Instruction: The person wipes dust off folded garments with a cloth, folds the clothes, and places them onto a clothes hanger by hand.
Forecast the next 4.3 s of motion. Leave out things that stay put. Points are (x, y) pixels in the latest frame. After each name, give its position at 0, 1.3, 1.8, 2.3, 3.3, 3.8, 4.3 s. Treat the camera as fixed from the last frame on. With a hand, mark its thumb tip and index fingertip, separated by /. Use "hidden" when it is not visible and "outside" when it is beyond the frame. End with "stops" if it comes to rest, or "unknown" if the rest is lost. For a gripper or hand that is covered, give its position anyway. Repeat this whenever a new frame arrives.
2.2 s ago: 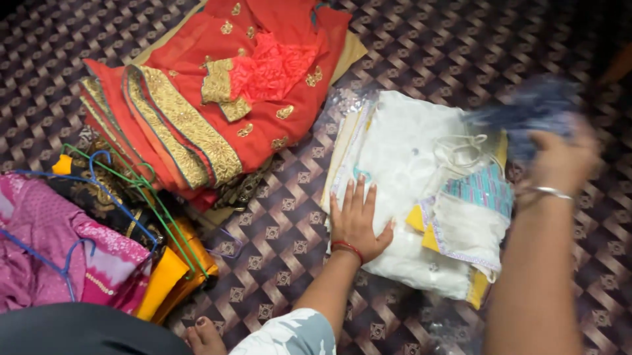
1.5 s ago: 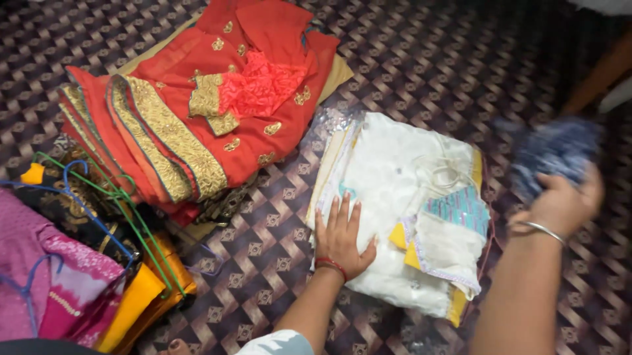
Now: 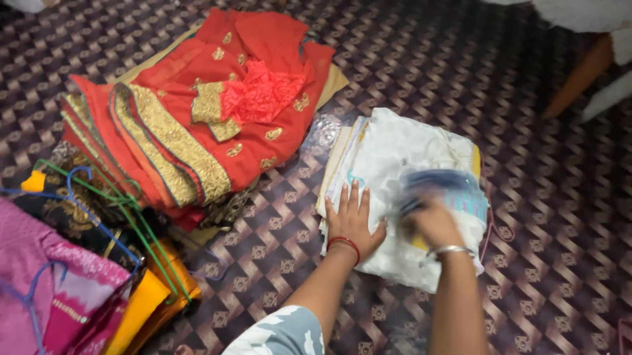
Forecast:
blue patterned dusting cloth: (433, 191) (336, 202) (505, 141) (459, 166) (373, 211) (364, 235) (536, 184)
left hand: (382, 229)/(368, 187) (340, 224)/(332, 213) (342, 217)/(333, 192) (341, 220)/(332, 195) (342, 223)/(332, 202) (339, 218)/(333, 190) (341, 216)/(334, 190)
right hand: (416, 215)/(412, 197) (370, 210)/(363, 192) (456, 142)/(474, 139) unknown

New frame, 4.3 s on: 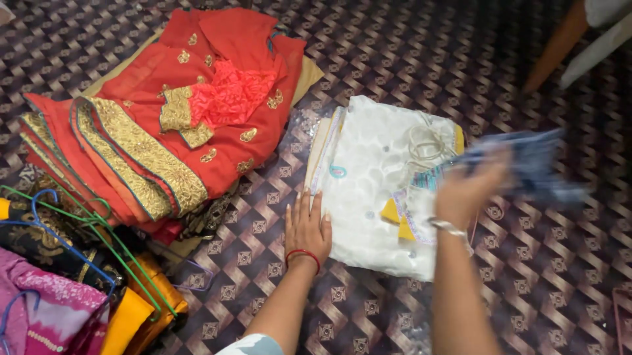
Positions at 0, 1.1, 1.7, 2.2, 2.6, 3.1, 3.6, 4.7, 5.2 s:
blue patterned dusting cloth: (523, 166) (486, 84) (415, 140) (535, 249) (527, 289) (513, 286) (501, 273) (621, 109) outside
white and yellow garment set with pink hanger: (387, 185) (387, 185) (387, 185) (387, 185) (387, 185) (409, 190) (407, 186) (516, 210) (580, 134)
left hand: (327, 217)/(317, 190) (329, 217)/(319, 191) (330, 218)/(321, 191) (336, 202)/(322, 185) (451, 220)/(436, 194) (450, 187)/(434, 178) (434, 196)/(419, 186) outside outside
right hand: (454, 173)/(475, 158) (465, 113)/(490, 85) (433, 138)/(417, 131) (526, 228)/(543, 220) (506, 270)/(502, 256) (492, 252)/(492, 249) (492, 229)/(485, 227) outside outside

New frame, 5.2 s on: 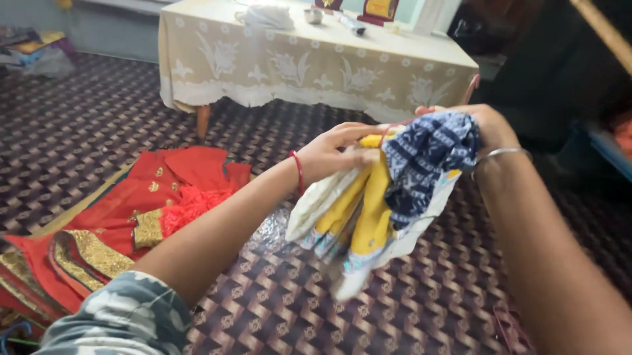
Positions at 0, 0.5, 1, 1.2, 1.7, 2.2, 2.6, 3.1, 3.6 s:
blue patterned dusting cloth: (427, 160) (421, 170) (403, 154) (405, 153) (403, 160) (393, 167) (384, 194) (391, 180) outside
white and yellow garment set with pink hanger: (367, 207) (359, 213) (346, 189) (353, 191) (378, 224) (396, 211) (397, 223) (396, 147) outside
left hand: (371, 162)/(383, 136) (357, 170)/(358, 159) (317, 139)/(324, 132) (315, 146)/(321, 139) (348, 199)/(352, 172) (359, 205)/(349, 170) (377, 164)/(376, 153) (389, 124)/(381, 143) outside
right hand: (438, 111)/(423, 113) (423, 114)/(418, 121) (415, 98)/(409, 104) (418, 100)/(415, 104) (422, 111)/(418, 112) (414, 123)/(416, 120) (398, 147)/(398, 147) (394, 133)/(395, 135) outside

